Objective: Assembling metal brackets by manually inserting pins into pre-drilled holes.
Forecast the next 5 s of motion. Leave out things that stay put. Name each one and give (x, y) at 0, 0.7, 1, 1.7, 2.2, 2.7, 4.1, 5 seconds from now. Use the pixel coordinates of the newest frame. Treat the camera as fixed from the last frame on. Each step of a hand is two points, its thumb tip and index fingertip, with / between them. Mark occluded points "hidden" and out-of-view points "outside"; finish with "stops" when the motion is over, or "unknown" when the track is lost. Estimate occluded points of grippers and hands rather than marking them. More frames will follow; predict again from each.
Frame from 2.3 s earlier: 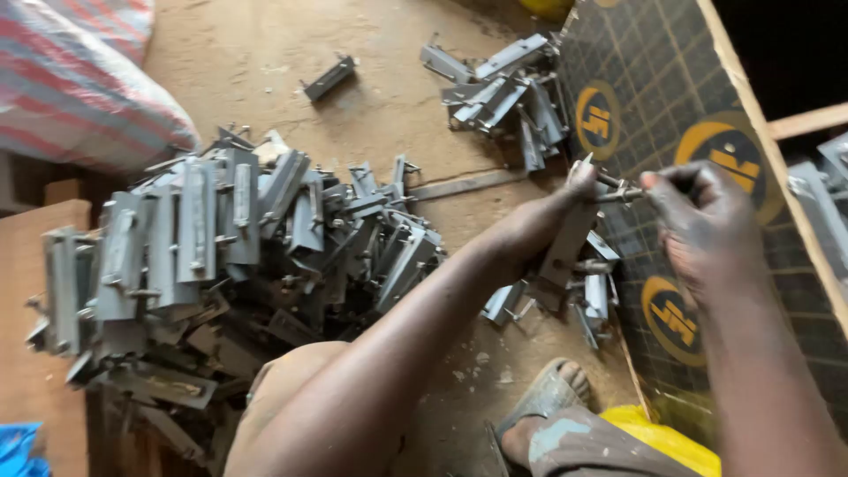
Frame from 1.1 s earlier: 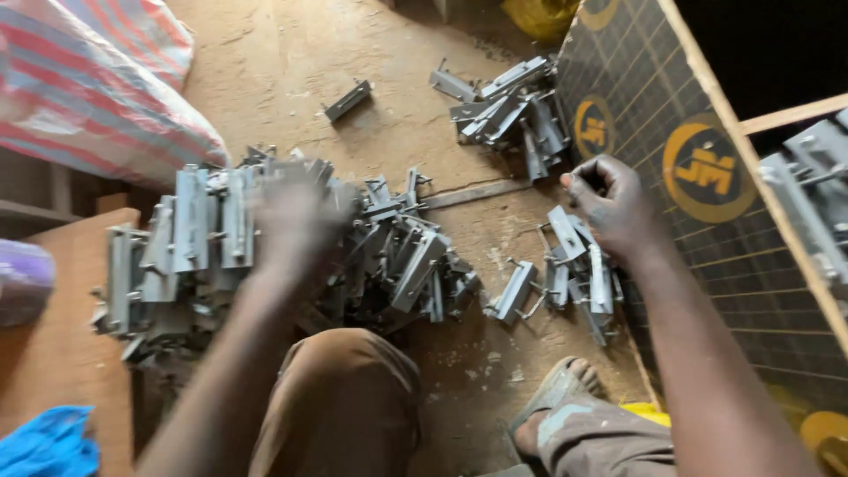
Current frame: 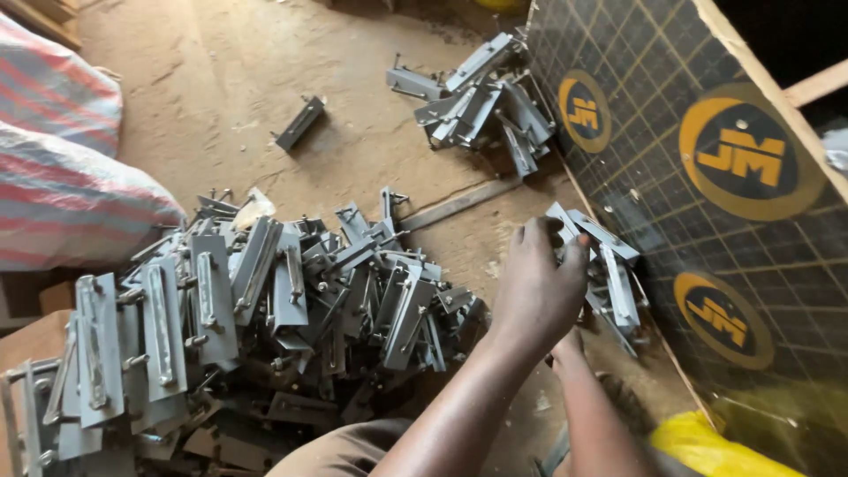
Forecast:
grey metal bracket with bolts: hidden hidden (606, 232) (564, 297) (519, 280) (504, 263) (570, 320) (567, 333)
left hand: (586, 241)/(560, 233) (552, 217)/(529, 216) (555, 208)/(530, 222) (529, 223)/(537, 247) (534, 189)/(532, 219) (451, 198)/(514, 217) (540, 221)/(601, 261) (561, 240)/(619, 283)
right hand: (535, 251)/(537, 252) (564, 241)/(566, 242) (611, 212)/(608, 212) (552, 290)/(569, 312) (682, 251)/(645, 258) (576, 293)/(556, 270) (647, 262)/(637, 210) (636, 263)/(648, 232)

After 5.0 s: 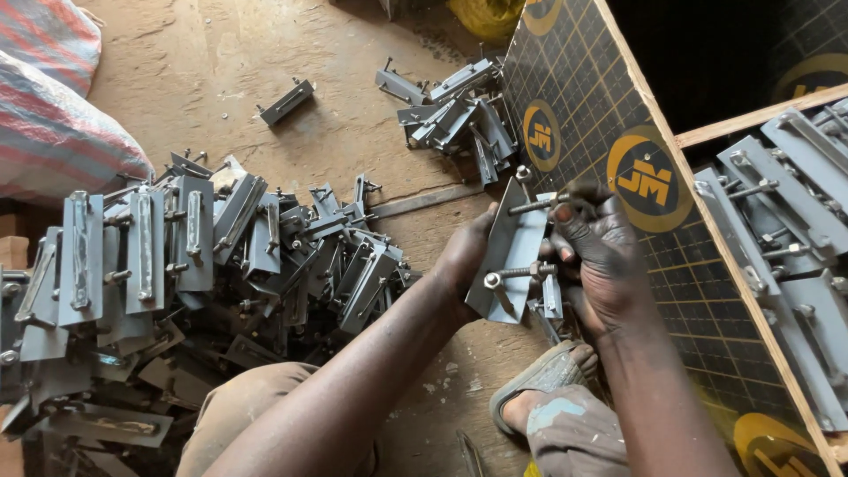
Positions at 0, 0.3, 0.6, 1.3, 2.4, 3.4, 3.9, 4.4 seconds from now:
grey metal bracket with bolts: (510, 252) (509, 250) (511, 252) (511, 251) (456, 218) stops
left hand: (514, 197)/(549, 231) (510, 197)/(545, 229) (512, 198)/(549, 229) (506, 198)/(544, 229) (418, 176)/(454, 194) (420, 170)/(450, 194) stops
right hand: (560, 206)/(570, 190) (547, 206)/(569, 189) (546, 209)/(567, 191) (548, 208)/(551, 198) (482, 236)/(483, 222) (479, 247)/(491, 235) (468, 252)/(475, 217) (472, 249)/(490, 239)

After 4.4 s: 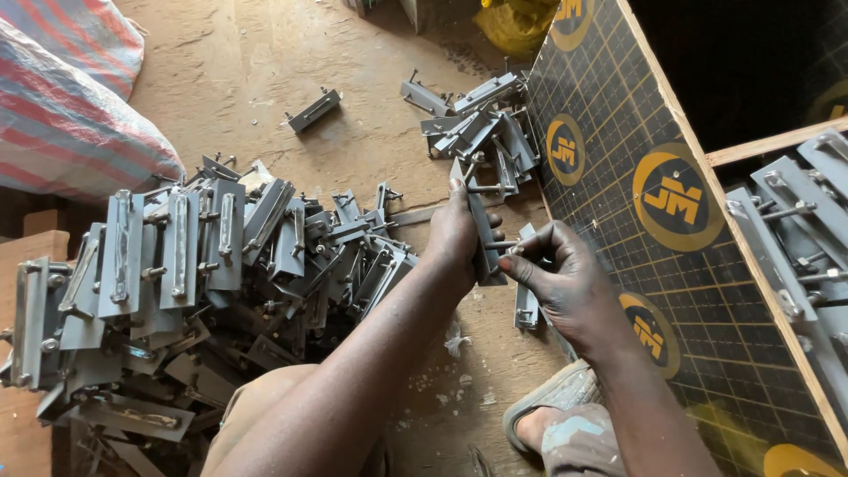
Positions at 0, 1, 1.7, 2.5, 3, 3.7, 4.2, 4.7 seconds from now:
grey metal bracket with bolts: (480, 227) (476, 227) (478, 227) (483, 230) (508, 222) (548, 237) (550, 231) (545, 222)
left hand: (451, 180)/(475, 205) (448, 178)/(475, 202) (449, 178)/(480, 203) (459, 186)/(482, 206) (507, 179)/(518, 211) (555, 205)/(550, 231) (557, 210)/(546, 220) (550, 207)/(539, 215)
right hand: (498, 259)/(515, 250) (504, 257)/(513, 251) (497, 261)/(522, 261) (497, 262)/(495, 246) (557, 230)/(563, 224) (583, 219)/(596, 216) (588, 223)/(598, 234) (591, 234)/(604, 213)

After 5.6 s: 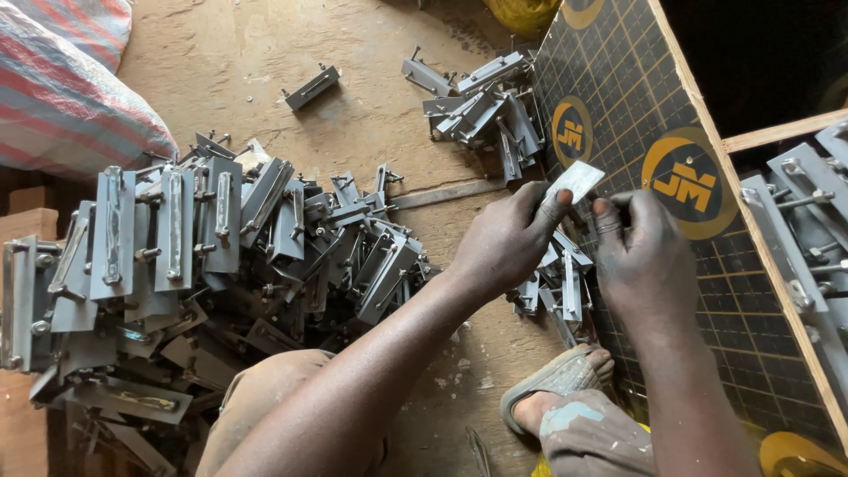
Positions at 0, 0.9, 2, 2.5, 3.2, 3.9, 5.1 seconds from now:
grey metal bracket with bolts: (559, 208) (563, 210) (540, 206) (549, 208) (508, 192) (491, 192) (388, 228)
left hand: (568, 191)/(553, 207) (571, 198)/(555, 209) (551, 172)/(554, 199) (559, 174)/(565, 202) (488, 138)/(520, 172) (510, 148)/(500, 169) (512, 231)/(479, 213)
right hand: (597, 203)/(613, 213) (603, 221)/(611, 211) (588, 210)/(588, 213) (588, 201)/(584, 200) (547, 221)/(538, 241) (530, 227)/(539, 226) (638, 199)/(636, 206)

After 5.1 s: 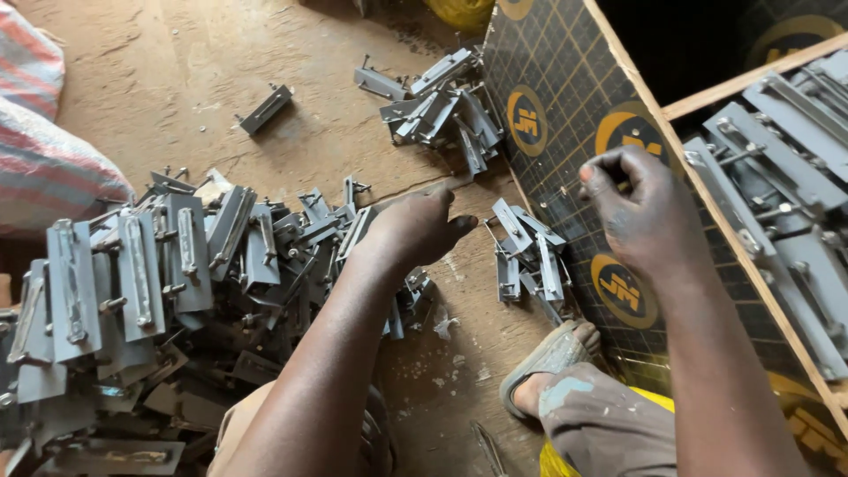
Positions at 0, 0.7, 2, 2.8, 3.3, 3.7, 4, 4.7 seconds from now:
grey metal bracket with bolts: (549, 270) (550, 269) (561, 241) (606, 165) (497, 181) (520, 201) (523, 212) (504, 223)
left hand: (477, 222)/(443, 209) (516, 256)/(491, 235) (519, 215)/(501, 205) (524, 142)/(525, 183) (522, 175)/(491, 180) (512, 175)/(497, 191) (531, 161)/(511, 178) (520, 143)/(519, 195)
right hand: (587, 174)/(586, 180) (554, 260)/(564, 259) (577, 222)/(586, 226) (689, 178)/(675, 189) (568, 195)/(557, 211) (527, 219)/(538, 224) (527, 215)/(519, 234) (576, 193)/(574, 183)

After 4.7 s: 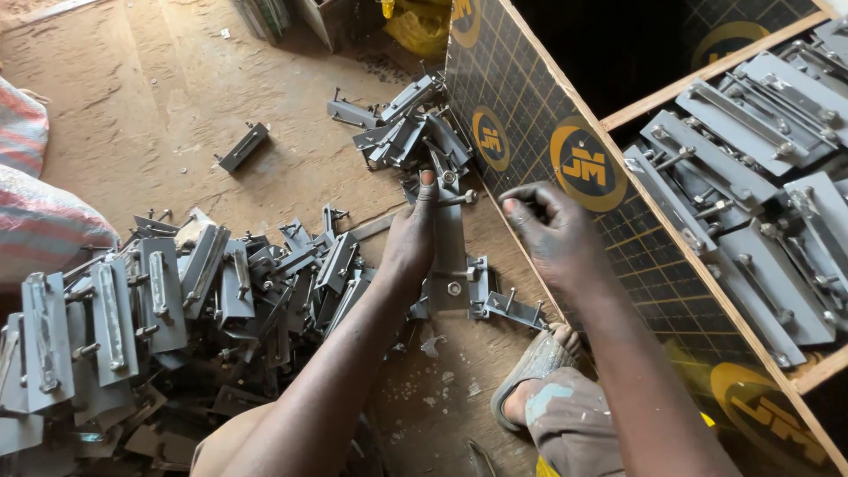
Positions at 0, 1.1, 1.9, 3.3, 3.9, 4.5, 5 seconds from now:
grey metal bracket with bolts: (447, 241) (427, 220) (417, 225) (421, 230) stops
left hand: (443, 168)/(461, 214) (397, 160)/(436, 192) (369, 179)/(417, 194) (378, 180)/(416, 197) (380, 183)/(418, 199) stops
right hand: (509, 208)/(507, 199) (469, 230)/(462, 225) (466, 230)/(462, 238) (467, 228)/(460, 234) (464, 224)/(460, 238) (450, 242)/(460, 237) (450, 239)/(457, 265)

